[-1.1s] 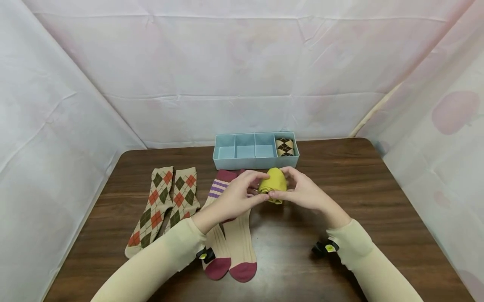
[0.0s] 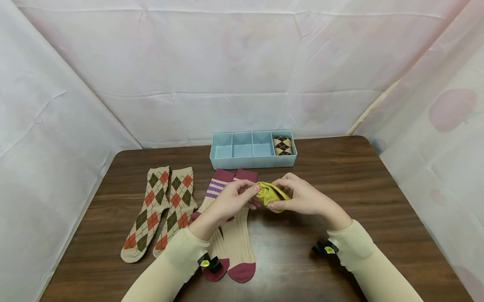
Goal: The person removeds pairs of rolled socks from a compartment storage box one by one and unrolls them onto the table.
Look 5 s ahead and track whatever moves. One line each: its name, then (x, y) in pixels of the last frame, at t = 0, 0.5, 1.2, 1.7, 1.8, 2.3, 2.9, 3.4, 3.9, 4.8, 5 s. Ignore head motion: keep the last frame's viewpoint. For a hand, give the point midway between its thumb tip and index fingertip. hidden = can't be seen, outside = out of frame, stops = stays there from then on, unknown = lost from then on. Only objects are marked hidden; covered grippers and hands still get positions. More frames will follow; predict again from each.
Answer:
yellow sock: (271, 195) (266, 209) (271, 208) (275, 214) (275, 215) (277, 216) (278, 209) (273, 221) (277, 218) stops
left hand: (259, 190) (263, 196) (263, 213) (261, 222) (261, 224) (264, 224) (266, 222) (267, 221) (266, 229) (266, 239) (267, 241)
right hand: (269, 199) (269, 202) (273, 207) (277, 211) (277, 213) (281, 211) (286, 187) (282, 200) (290, 187) (289, 184) (290, 179)

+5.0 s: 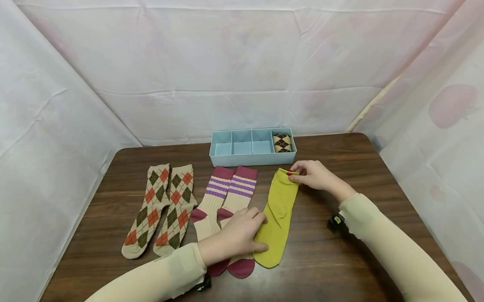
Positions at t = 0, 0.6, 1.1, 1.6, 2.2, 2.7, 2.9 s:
yellow sock: (278, 216) (280, 219) (298, 220) (303, 218) (303, 220) (293, 212) (278, 210)
left hand: (266, 238) (271, 243) (288, 244) (289, 240) (287, 246) (276, 239) (261, 234)
right hand: (290, 176) (289, 179) (306, 180) (314, 179) (313, 181) (304, 170) (290, 169)

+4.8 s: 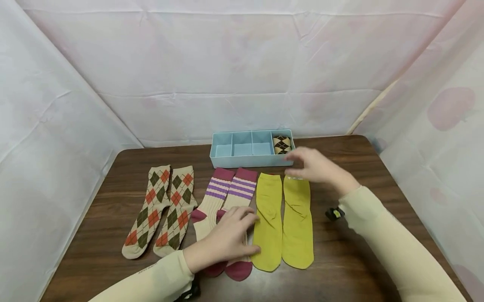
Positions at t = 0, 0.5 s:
right hand: (284, 169) (281, 142)

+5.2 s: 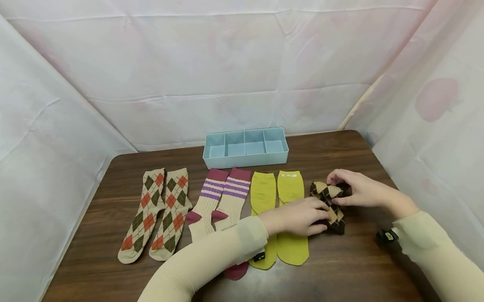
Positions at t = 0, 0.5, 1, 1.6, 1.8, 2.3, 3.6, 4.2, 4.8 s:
brown argyle sock pair: (329, 204) (331, 202) (337, 204) (339, 202) (339, 202) (339, 202) (339, 231) (335, 218) (327, 197)
left hand: (330, 225) (331, 225) (333, 228) (332, 236) (332, 238) (334, 244) (330, 199) (331, 246) (333, 243)
right hand: (330, 193) (332, 185) (343, 183) (346, 168) (344, 166) (337, 164) unknown

